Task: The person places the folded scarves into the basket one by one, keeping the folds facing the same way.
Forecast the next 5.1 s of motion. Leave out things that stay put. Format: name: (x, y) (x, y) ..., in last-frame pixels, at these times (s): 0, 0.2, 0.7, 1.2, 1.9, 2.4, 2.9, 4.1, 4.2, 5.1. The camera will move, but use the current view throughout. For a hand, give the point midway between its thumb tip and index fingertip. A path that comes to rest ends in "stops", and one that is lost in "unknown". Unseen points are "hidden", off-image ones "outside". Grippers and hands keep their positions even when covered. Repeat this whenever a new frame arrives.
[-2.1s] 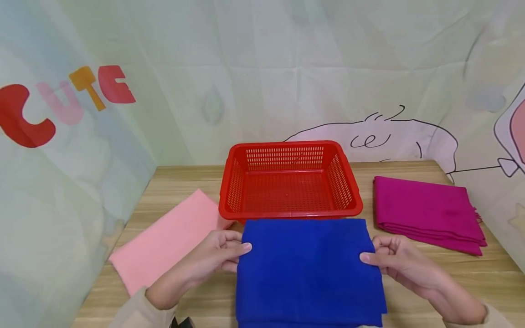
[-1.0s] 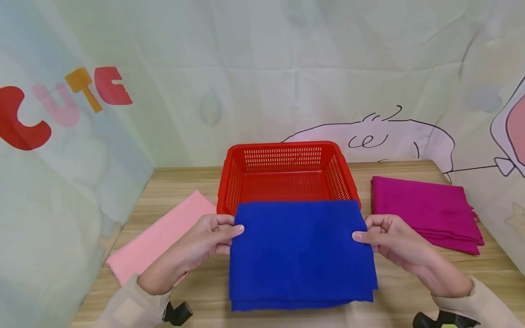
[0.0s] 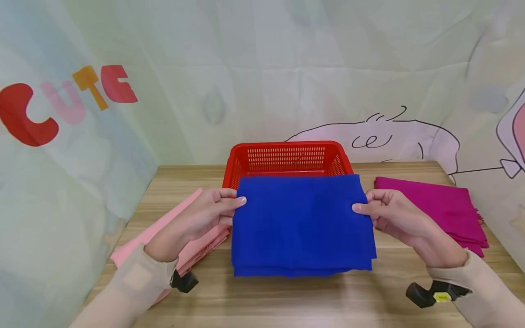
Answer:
folded blue scarf: (302, 224) (302, 218) (301, 203) (299, 196) (298, 183) (297, 177) (298, 173) (296, 173) (296, 173) (292, 176)
left hand: (236, 202) (236, 197) (237, 184) (237, 177) (240, 164) (241, 157) (244, 154) stops
right hand: (347, 207) (346, 200) (343, 188) (339, 181) (337, 170) (335, 162) (336, 159) (324, 159) (324, 160) (317, 160)

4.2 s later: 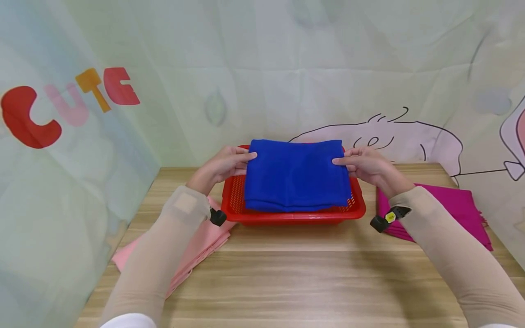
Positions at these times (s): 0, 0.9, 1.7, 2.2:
right hand: (325, 161) (318, 161) (312, 163) (312, 163)

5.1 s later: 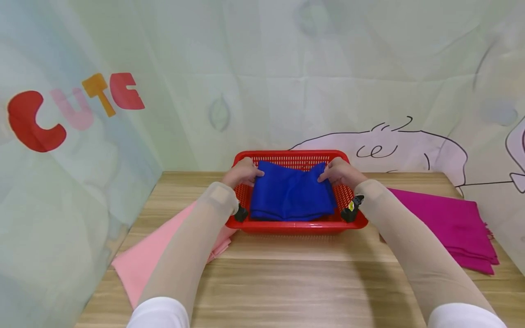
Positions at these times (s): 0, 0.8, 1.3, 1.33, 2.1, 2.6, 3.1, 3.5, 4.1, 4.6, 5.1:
left hand: (250, 173) (250, 176) (251, 172) (251, 172) (252, 169) (257, 169) (257, 165) (256, 165) (246, 168) (233, 171) (214, 180)
right hand: (311, 177) (311, 182) (312, 174) (312, 174) (309, 176) (309, 174) (313, 173) (319, 170) (333, 168) (336, 171) (338, 173)

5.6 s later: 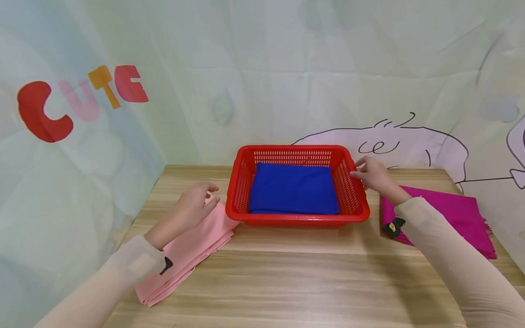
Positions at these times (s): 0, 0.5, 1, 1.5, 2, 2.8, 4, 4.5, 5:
left hand: (210, 194) (216, 213) (221, 224) (219, 231) (217, 229) (216, 228) (215, 235) (215, 241) (215, 245)

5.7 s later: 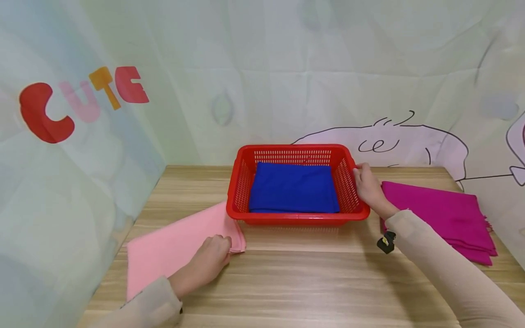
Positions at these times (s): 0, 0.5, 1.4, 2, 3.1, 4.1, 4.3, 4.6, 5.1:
folded light pink scarf: (185, 251) (186, 254) (188, 259) (188, 262) (191, 268) (201, 271) (203, 272) (208, 272) (213, 275)
left hand: (216, 250) (216, 254) (216, 265) (217, 269) (219, 282) (230, 287) (233, 288) (238, 289) (244, 290)

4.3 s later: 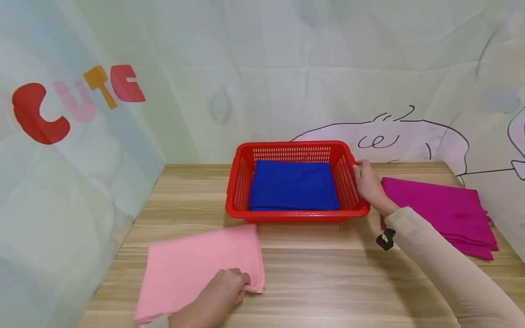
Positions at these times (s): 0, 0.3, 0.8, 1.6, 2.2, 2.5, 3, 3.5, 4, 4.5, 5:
folded light pink scarf: (203, 272) (208, 272) (213, 275) (224, 276) (229, 277) (232, 278) (237, 278) (242, 279) (247, 281) (254, 282) (260, 282)
left hand: (233, 287) (238, 288) (245, 289) (255, 290) (261, 291) (265, 291) (270, 293) (276, 297) (281, 298) (288, 301) (294, 303)

